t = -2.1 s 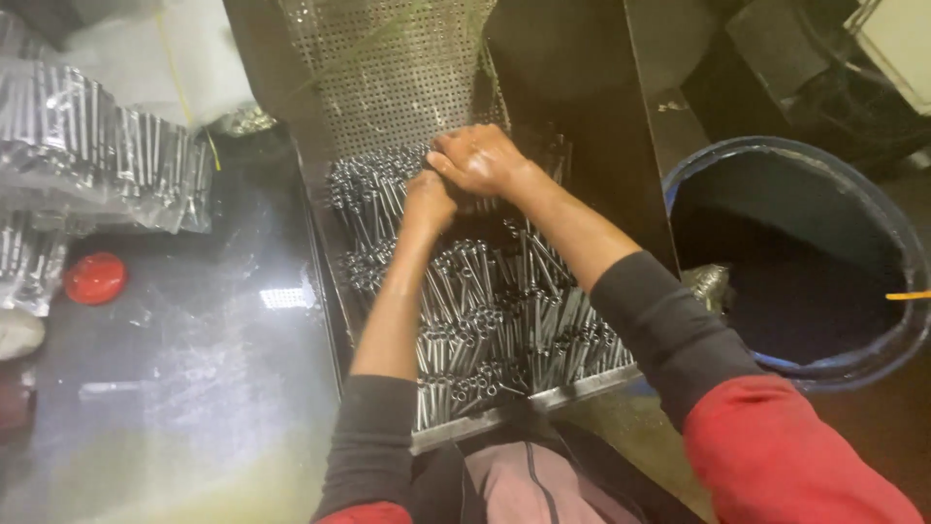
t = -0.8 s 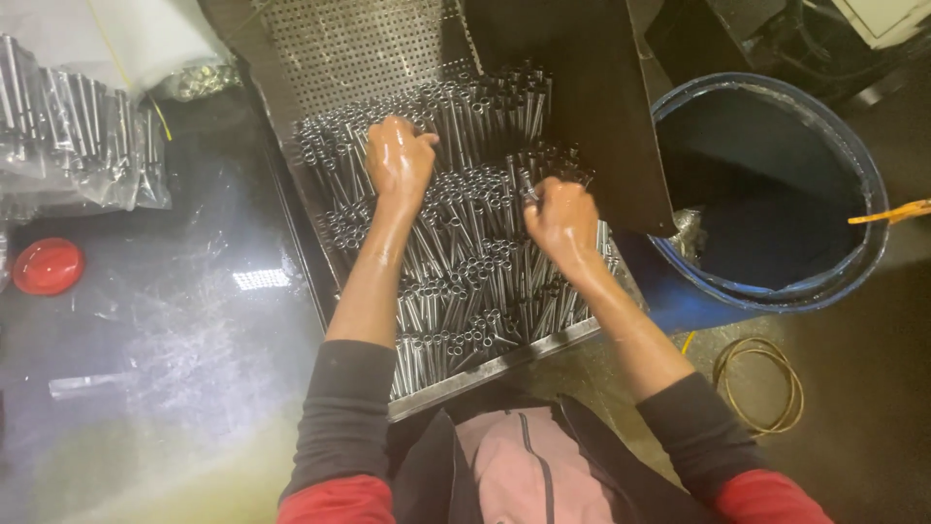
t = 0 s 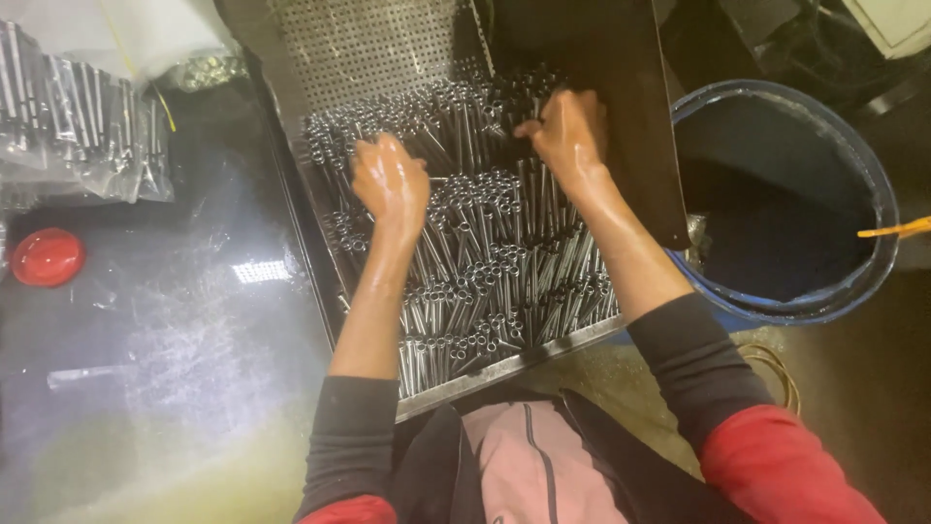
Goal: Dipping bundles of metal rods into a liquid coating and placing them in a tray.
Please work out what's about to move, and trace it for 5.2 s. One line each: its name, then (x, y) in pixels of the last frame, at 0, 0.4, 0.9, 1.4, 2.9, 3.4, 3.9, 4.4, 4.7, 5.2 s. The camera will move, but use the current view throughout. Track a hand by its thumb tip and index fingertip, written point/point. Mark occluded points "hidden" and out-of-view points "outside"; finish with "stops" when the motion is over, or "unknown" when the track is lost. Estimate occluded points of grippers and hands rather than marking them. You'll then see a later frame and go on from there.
bundle of metal rods: (457, 128) (457, 128) (457, 128) (461, 131) (412, 148) (420, 133) (421, 134) (425, 129) (426, 129) (440, 130)
left hand: (418, 164)/(387, 155) (385, 167)/(393, 163) (396, 177)/(398, 177) (385, 183)/(391, 176) (407, 164)/(387, 135) (408, 150)/(415, 135) (408, 142)/(418, 129) (410, 133)/(422, 120) (419, 130)/(425, 112) (415, 149)/(425, 108)
right hand: (515, 125)/(535, 137) (530, 122)/(540, 128) (496, 171)/(495, 163) (488, 159)/(481, 159) (400, 128)/(396, 121) (423, 141)/(437, 133) (429, 142)/(431, 127) (413, 130)/(425, 117) (424, 120)/(434, 116) (440, 122)/(448, 114)

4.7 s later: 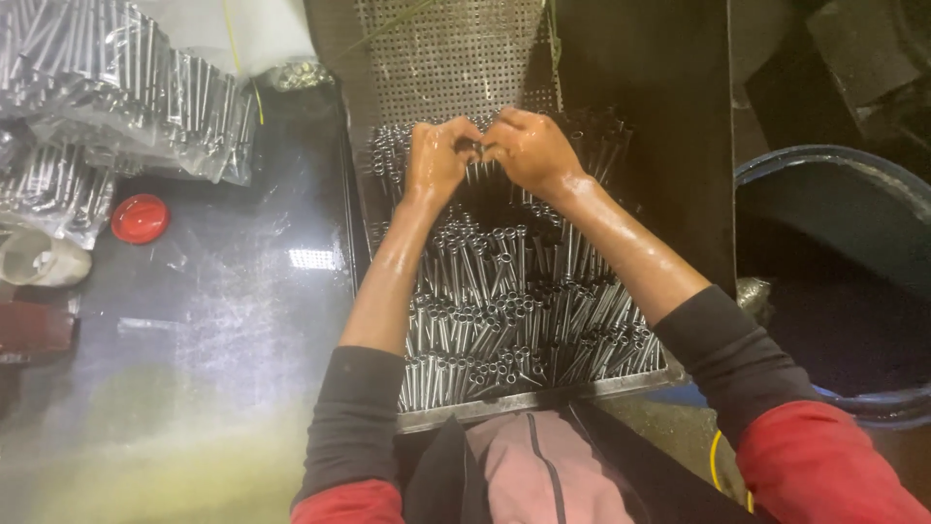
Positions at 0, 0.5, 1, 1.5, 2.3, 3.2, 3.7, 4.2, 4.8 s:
bundle of metal rods: (480, 157) (493, 159) (492, 156) (452, 175) (452, 175) hidden hidden hidden hidden
left hand: (474, 156)/(482, 140) (467, 172)/(483, 135) (480, 158)/(475, 140) (445, 268)/(454, 250) (424, 320)/(423, 298) (351, 497)/(352, 476) outside outside outside
right hand: (480, 147)/(491, 144) (495, 151)/(503, 145) (504, 148)/(506, 130) (547, 234)/(546, 231) (446, 158)/(435, 154) (439, 417)/(438, 416) outside outside outside

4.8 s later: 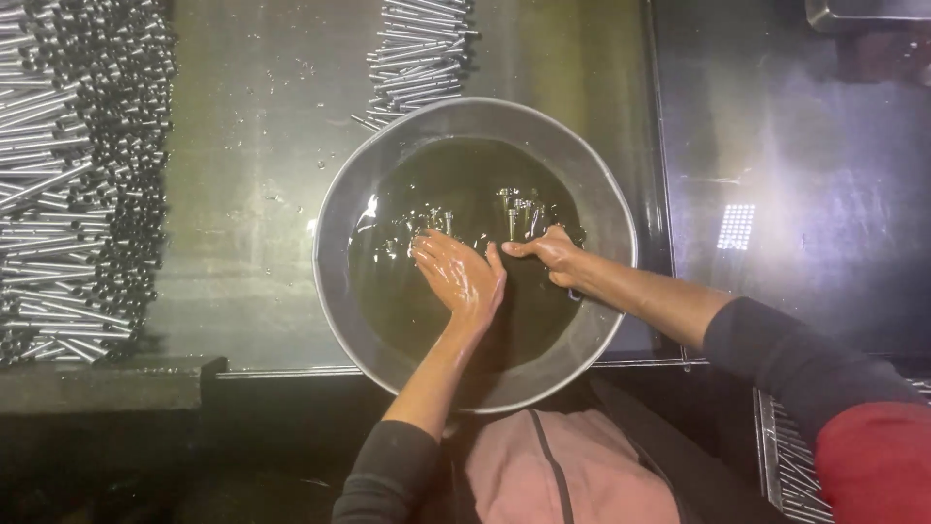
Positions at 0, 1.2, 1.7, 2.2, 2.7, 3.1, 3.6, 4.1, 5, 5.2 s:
bundle of metal rods: (477, 233) (487, 234) (503, 214) (495, 235) (490, 236) (499, 239) (496, 239) (498, 249) (477, 252) (479, 258)
left hand: (491, 244)/(429, 234) (488, 226)/(449, 216) (494, 220)/(457, 193) (483, 230)/(448, 203) (484, 235)/(450, 208) (505, 242)/(465, 211) (491, 240)/(456, 208) (498, 247)/(458, 218) (473, 253)/(436, 224) (485, 268)/(446, 232)
right hand: (511, 245)/(526, 247) (484, 249)/(494, 224) (480, 244)/(502, 219) (478, 255)/(525, 226) (469, 261)/(493, 237) (475, 258)/(501, 235) (476, 263)/(511, 235) (475, 270)/(499, 248) (463, 277)/(486, 255) (463, 276)/(486, 255)

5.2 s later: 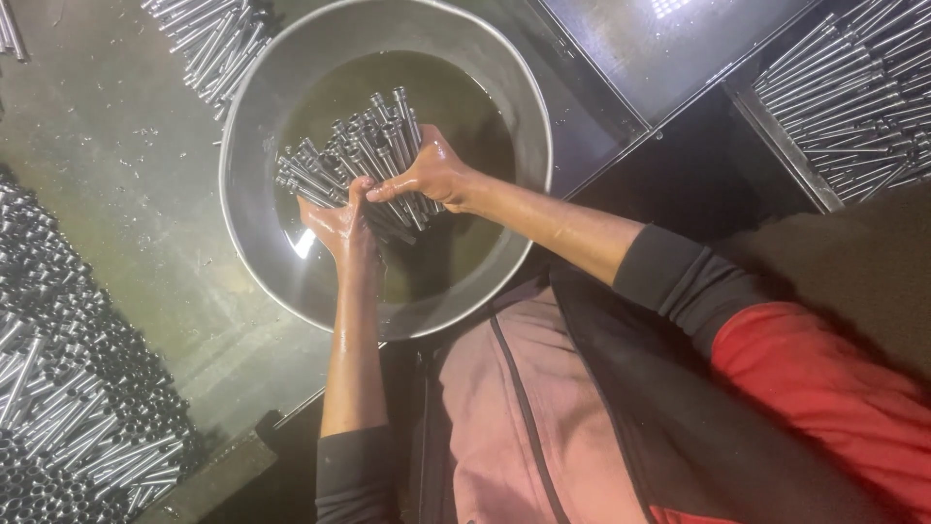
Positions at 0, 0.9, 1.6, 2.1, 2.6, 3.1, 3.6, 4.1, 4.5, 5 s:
left hand: (384, 172)/(336, 170) (373, 177)/(333, 175) (316, 179)/(322, 180) (378, 182)/(339, 174) (376, 175)/(323, 168) (362, 169)/(302, 171) (360, 156)/(292, 165) (358, 174)/(294, 170) (364, 175)/(312, 166) (354, 166)/(295, 169)
right hand: (387, 199)/(396, 166) (390, 198)/(400, 168) (369, 203)/(417, 151) (359, 190)/(375, 159) (357, 195)/(373, 157) (368, 199)/(384, 165) (373, 192)/(387, 160) (362, 195)/(367, 162) (372, 197)/(377, 165) (372, 188)/(410, 129)

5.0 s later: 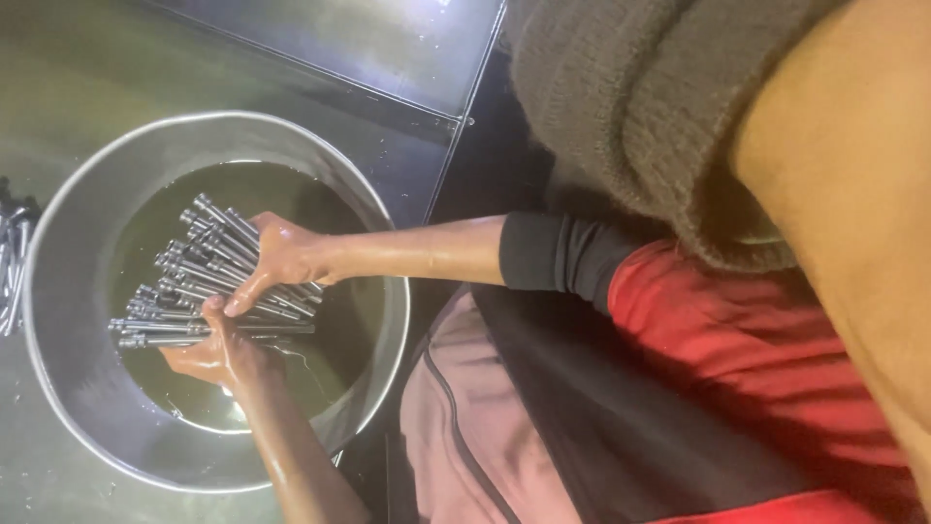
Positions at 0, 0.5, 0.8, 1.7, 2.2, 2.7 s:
bundle of metal rods: (215, 279) (203, 286) (202, 281) (209, 290) (232, 281) (274, 266)
left hand: (210, 294)/(152, 328) (213, 298)/(149, 305) (207, 290)/(130, 302) (205, 292)/(151, 316) (229, 268)/(188, 285) unknown
right hand: (228, 311)/(250, 228) (228, 318)/(222, 278) (227, 317)/(220, 280) (222, 317)/(216, 266) (240, 306)/(240, 265) (259, 306)/(263, 269)

